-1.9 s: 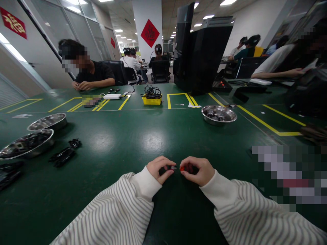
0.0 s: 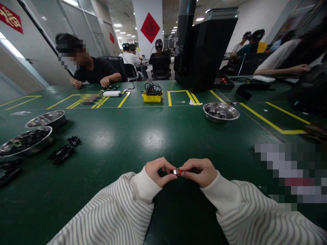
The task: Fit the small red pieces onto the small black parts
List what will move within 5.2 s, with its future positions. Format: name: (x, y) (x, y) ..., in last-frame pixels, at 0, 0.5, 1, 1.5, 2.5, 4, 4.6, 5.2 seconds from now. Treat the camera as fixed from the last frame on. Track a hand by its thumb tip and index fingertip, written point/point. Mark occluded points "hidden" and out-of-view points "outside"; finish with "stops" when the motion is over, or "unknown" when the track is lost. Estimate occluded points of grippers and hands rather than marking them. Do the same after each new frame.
small black part with a silver plate: (174, 172) (174, 172) (160, 158) (116, 136) hidden (130, 143) (174, 166) (175, 167)
small red piece: (179, 171) (180, 171) (165, 157) (119, 136) hidden (117, 133) stops
left hand: (178, 176)/(174, 172) (175, 173)/(180, 166) (161, 159)/(165, 155) (118, 137)/(118, 133) (107, 138)/(106, 135) (134, 144)/(133, 140) (180, 175)/(179, 164) (117, 135)/(118, 129)
right hand: (182, 175)/(179, 173) (181, 173)/(179, 171) (182, 167)/(181, 167) (183, 167)/(181, 168) (183, 167)/(180, 168) (182, 167)/(180, 168) (188, 157)/(187, 157) (188, 158)/(186, 159)

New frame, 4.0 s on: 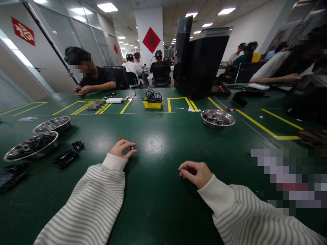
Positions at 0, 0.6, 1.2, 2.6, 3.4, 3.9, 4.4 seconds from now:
small black part with a silver plate: (131, 148) (173, 171) stops
small red piece: (120, 138) (120, 138) (120, 138) (120, 138) (120, 138) (120, 138) (182, 172)
left hand: (136, 149)/(134, 145) (179, 179)/(178, 168) (119, 140)/(119, 134) (186, 177)/(184, 174) (154, 159)/(153, 146) outside/(177, 232) (190, 243)/outside
right hand: (181, 171)/(179, 172) (186, 161)/(185, 162) (186, 162)/(185, 163) (189, 158)/(188, 160) (188, 164)/(184, 165) (187, 165)/(184, 167) (185, 171)/(182, 168)

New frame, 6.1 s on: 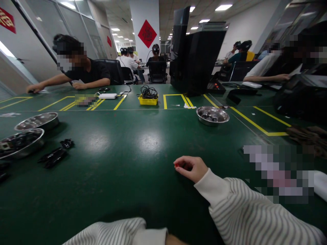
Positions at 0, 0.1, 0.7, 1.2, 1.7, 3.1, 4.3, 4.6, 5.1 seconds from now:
small black part with a silver plate: hidden hidden (168, 168) (169, 166) (170, 166) (170, 168) (169, 170) (160, 161) hidden
small red piece: (176, 165) (177, 165) (174, 167) (174, 165) (174, 164) (174, 167) (174, 169) (163, 160) hidden
right hand: (176, 169)/(174, 166) (177, 169)/(173, 165) (175, 171)/(173, 167) (175, 169)/(171, 164) (175, 168)/(172, 163) (175, 171)/(174, 168) (174, 170)/(175, 170) (176, 166)/(177, 164) (179, 161)/(178, 163)

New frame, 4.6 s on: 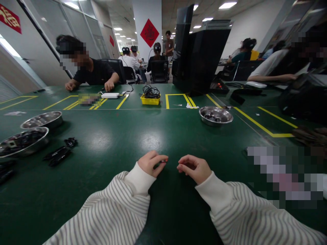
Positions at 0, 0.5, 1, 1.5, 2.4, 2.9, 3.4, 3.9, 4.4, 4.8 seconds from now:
small black part with a silver plate: (162, 161) hidden hidden hidden (143, 147) (175, 173) stops
small red piece: (166, 161) hidden hidden hidden (113, 134) stops
left hand: (164, 162)/(167, 158) (112, 137)/(112, 136) (111, 138)/(110, 136) (112, 135)/(112, 135) (144, 148)/(145, 144) (174, 178)/(176, 165) (118, 137)/(117, 132) (140, 144)/(143, 144) (187, 179)/(194, 175) (183, 184)/(187, 166)
right hand: (178, 167)/(179, 165) (181, 162)/(180, 163) (181, 162)/(180, 164) (181, 162)/(180, 165) (186, 161)/(182, 163) (187, 160)/(183, 160) (187, 160)/(183, 162) (186, 161)/(182, 162) (188, 158)/(185, 159) (189, 158)/(185, 159)

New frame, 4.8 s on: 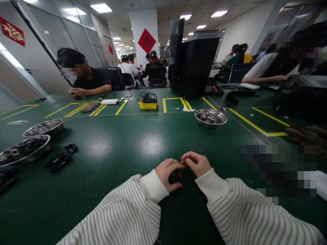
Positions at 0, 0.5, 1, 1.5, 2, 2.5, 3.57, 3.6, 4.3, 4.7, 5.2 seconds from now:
left hand: (180, 186)/(183, 168) (171, 176)/(173, 172) (169, 180)/(170, 176) (171, 180)/(171, 176) (171, 178)/(171, 174) (171, 177)/(170, 173) (172, 177)/(171, 175) (172, 177)/(171, 175) (172, 177)/(172, 174) (171, 176)/(176, 172) (171, 177)/(176, 172)
right hand: (185, 160)/(182, 161) (182, 180)/(178, 175) (178, 179)/(176, 175) (177, 182)/(177, 175) (177, 178)/(177, 173) (178, 176)/(178, 174) (177, 175)/(177, 173) (177, 175)/(176, 173) stops

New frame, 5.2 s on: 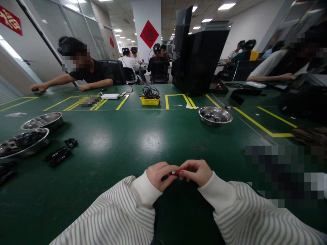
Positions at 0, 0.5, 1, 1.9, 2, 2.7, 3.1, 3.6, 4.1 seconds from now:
small black part with a silver plate: (173, 173) (162, 160) hidden hidden hidden hidden (110, 142) (106, 142) (103, 141)
small red piece: (177, 172) (166, 160) hidden hidden hidden hidden hidden hidden hidden
left hand: (174, 175)/(179, 170) (163, 162)/(166, 158) (115, 139)/(115, 136) (106, 136)/(105, 136) (106, 137)/(105, 137) (107, 137)/(106, 137) (111, 137)/(109, 140) (112, 139)/(113, 136) (107, 139)/(104, 137)
right hand: (178, 174)/(178, 171) (179, 170)/(179, 166) (181, 166)/(179, 166) (181, 167)/(178, 168) stops

